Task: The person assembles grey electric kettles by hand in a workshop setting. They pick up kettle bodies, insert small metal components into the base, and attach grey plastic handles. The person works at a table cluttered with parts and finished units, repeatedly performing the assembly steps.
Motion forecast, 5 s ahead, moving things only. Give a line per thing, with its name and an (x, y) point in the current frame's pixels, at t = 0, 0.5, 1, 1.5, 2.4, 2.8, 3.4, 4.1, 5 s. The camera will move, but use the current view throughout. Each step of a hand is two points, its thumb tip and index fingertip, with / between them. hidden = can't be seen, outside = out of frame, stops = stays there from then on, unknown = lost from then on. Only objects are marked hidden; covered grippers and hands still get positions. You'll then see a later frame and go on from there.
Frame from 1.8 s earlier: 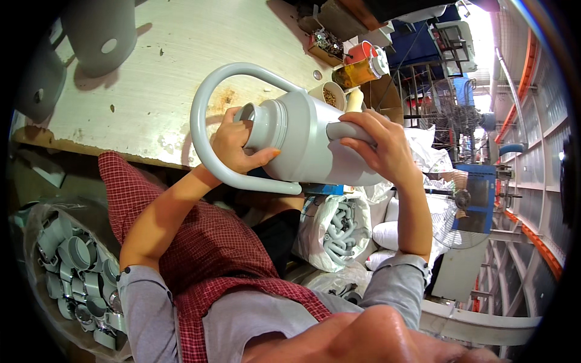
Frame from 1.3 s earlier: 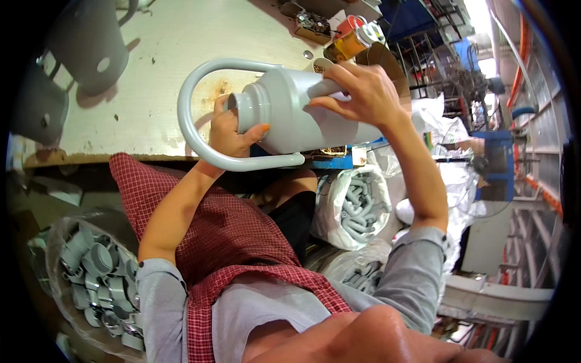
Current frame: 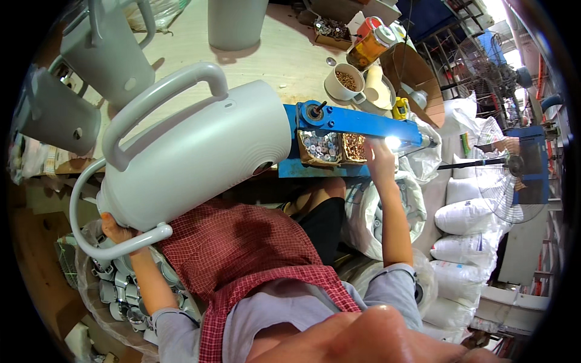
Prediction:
grey kettle body with carry handle: (195, 154) (195, 153) (197, 156) (196, 155) (205, 158) (207, 158) (261, 130) (263, 139) (262, 139)
grey plastic side handle: (156, 95) (146, 98) (144, 90) (142, 90) (159, 94) (160, 93) (229, 77) (252, 87) (265, 81)
small silver washer: hidden hidden hidden hidden (345, 121) (329, 100) hidden hidden hidden
left hand: (102, 215)/(112, 195) (99, 219)/(110, 194) (98, 222)/(111, 195) (99, 220)/(111, 194) (105, 215)/(119, 190) (108, 213)/(120, 191) (126, 179)/(142, 151) (158, 159)/(168, 149) (151, 158)/(158, 143)
right hand: (366, 145)/(366, 141) (322, 101)/(331, 101) (330, 113)/(338, 103) (325, 153)/(325, 151) (356, 123)/(357, 114) (337, 104)/(337, 96) (361, 128)/(363, 112) (359, 133)/(370, 108) (325, 95)/(323, 75)

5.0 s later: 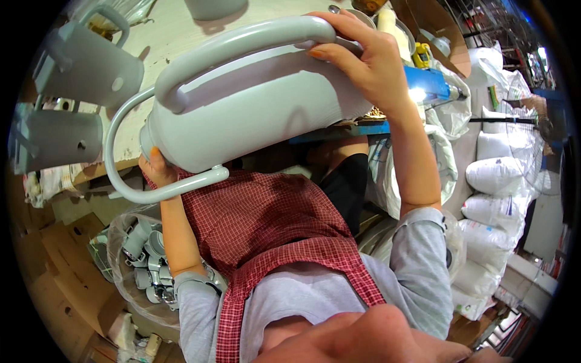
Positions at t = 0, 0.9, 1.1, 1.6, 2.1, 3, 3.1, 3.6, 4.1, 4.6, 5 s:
grey kettle body with carry handle: (259, 107) (235, 80) (218, 88) (213, 102) (262, 193) (224, 251) (182, 236) (139, 210) (95, 248) (120, 27) (80, 58)
grey plastic side handle: (241, 44) (218, 6) (181, 22) (161, 37) (188, 160) (279, 280) (174, 193) (83, 157) (109, 227) (132, 24) (75, 42)
round grey kettle base: hidden (464, 279) (464, 279) (440, 256) (455, 243) (306, 193) (288, 173) (185, 176) (176, 208) (151, 70) (114, 74)
left hand: (152, 149)/(159, 131) (162, 121)/(175, 110) (147, 143)/(161, 128) (159, 163)/(174, 142) (164, 204)/(183, 184) (127, 299)/(122, 281) (116, 292)/(122, 273) (101, 248)/(106, 229) (55, 267)/(58, 257) (50, 167)/(56, 150) (64, 155)/(66, 147)
right hand: (319, 46)/(314, 22) (357, 84)/(383, 57) (460, 210)/(464, 206) (438, 263)/(444, 266) (457, 249)/(467, 219) (295, 167)/(286, 172) (295, 181)/(287, 146) (202, 211)/(187, 151) (134, 211)/(106, 163) (139, 3)/outside (76, 40)/(92, 18)

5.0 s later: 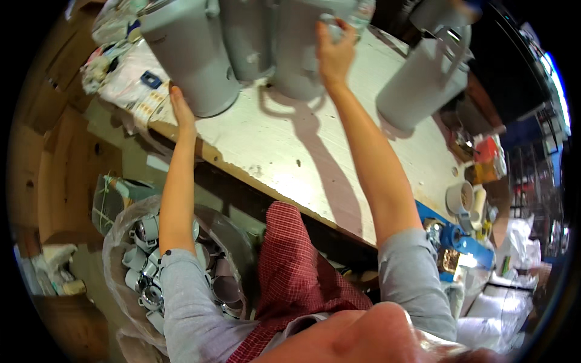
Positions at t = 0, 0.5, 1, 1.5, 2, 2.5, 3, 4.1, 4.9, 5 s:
grey kettle body with carry handle: (422, 83) (438, 96) (362, 304) (353, 288) (356, 286) (350, 288) (352, 286) (349, 288) (329, 197) (360, 205)
grey plastic side handle: (331, 32) (318, 54) stops
small copper rivet: hidden hidden hidden hidden hidden (453, 257) (464, 229) stops
left hand: (172, 91)/(175, 86) (215, 105)/(225, 97) (380, 275)/(389, 244) (389, 249)/(386, 231) (381, 245)/(383, 231) (371, 250)/(374, 234) (372, 246)/(372, 229) (366, 264)/(365, 233) (233, 192)/(254, 178) (244, 188)/(265, 173)
right hand: (317, 25)/(334, 22) (454, 40)/(459, 40) (433, 248)/(442, 231) (448, 245)/(452, 241) (447, 253)/(449, 247) (451, 257)/(454, 254) (463, 229)/(465, 225) (462, 250)/(467, 248) (439, 274)/(449, 253) (441, 274)/(450, 253)

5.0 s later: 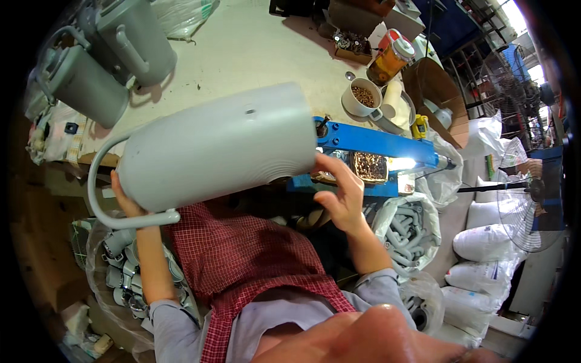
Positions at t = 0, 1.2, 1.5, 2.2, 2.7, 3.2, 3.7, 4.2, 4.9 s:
grey kettle body with carry handle: (218, 148) (349, 148) (328, 141) (338, 141) (330, 136) (326, 133) (321, 131) (328, 135) (270, 134)
grey plastic side handle: hidden hidden hidden (452, 217) (358, 115) (350, 113) (345, 114) (345, 109) (266, 62)
left hand: (112, 174)/(127, 157) (258, 129)/(254, 114) (230, 126)/(225, 108) (243, 140)/(246, 137) (294, 163)/(286, 128) (299, 162)/(285, 127) (299, 166)/(284, 129) (286, 148)/(289, 134) (147, 154)/(166, 141)
right hand: (316, 186)/(322, 156) (410, 185)/(412, 177) (402, 211)/(412, 205) (450, 221)/(461, 207) (368, 128)/(357, 93) (356, 124)/(348, 94) (354, 125)/(344, 96) (346, 120)/(346, 93) (361, 168)/(363, 161)

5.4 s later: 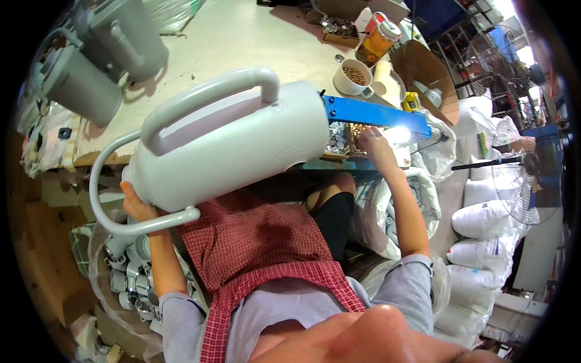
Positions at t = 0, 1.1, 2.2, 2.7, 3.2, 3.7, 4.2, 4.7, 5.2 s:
grey kettle body with carry handle: (227, 147) (204, 148) (203, 153) (223, 147) (249, 123) (271, 117) (262, 130) (260, 121) (263, 126)
grey plastic side handle: (207, 91) (158, 90) (155, 101) (180, 86) (220, 77) (259, 90) (254, 82) (260, 69) (259, 73)
small silver washer: hidden hidden (337, 140) (328, 88) hidden hidden hidden hidden hidden
left hand: (119, 184)/(138, 173) (107, 202)/(122, 187) (109, 206)/(124, 192) (117, 188)/(134, 177) (123, 167)/(142, 154) (153, 138)/(178, 135) (148, 141)/(169, 147) (143, 128)/(163, 133) (148, 132)/(168, 135)
right hand: (361, 141)/(359, 134) (320, 97)/(330, 89) (343, 139)/(340, 134) (339, 99)/(338, 85) (351, 120)/(349, 107) (357, 127)/(358, 121) (360, 109)/(378, 80) (323, 80)/(320, 51) (325, 87)/(324, 57)

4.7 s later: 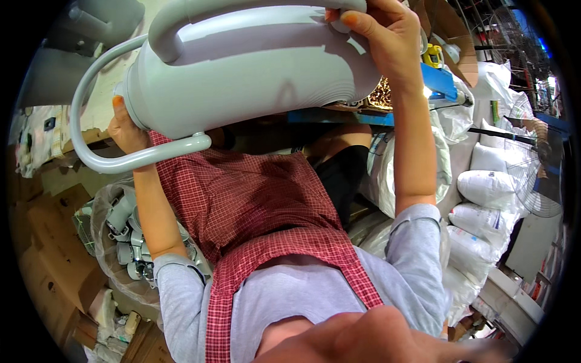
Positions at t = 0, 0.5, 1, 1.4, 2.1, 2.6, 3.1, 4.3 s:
grey kettle body with carry handle: (250, 73) (255, 77) (232, 75) (212, 51) (231, 82) (161, 142) (125, 173) (133, 189)
grey plastic side handle: (245, 7) (242, 11) outside outside (220, 4) (101, 77) (81, 120) (126, 168)
round grey kettle base: hidden hidden hidden hidden (433, 125) (287, 84) (178, 110) (217, 127)
left hand: (114, 103)/(139, 101) (121, 105)/(145, 102) (123, 116)/(128, 114) (108, 111)/(117, 107) (83, 146)/(106, 124) (98, 192)/(108, 171) (89, 221)/(95, 201) (84, 248)/(83, 224)
right hand: (336, 19)/outside (338, 27)/outside (307, 22)/outside (437, 219)/(456, 218) (457, 164)/(450, 143) (289, 176)/(310, 59) (206, 185)/(196, 77) (225, 12)/(182, 1)

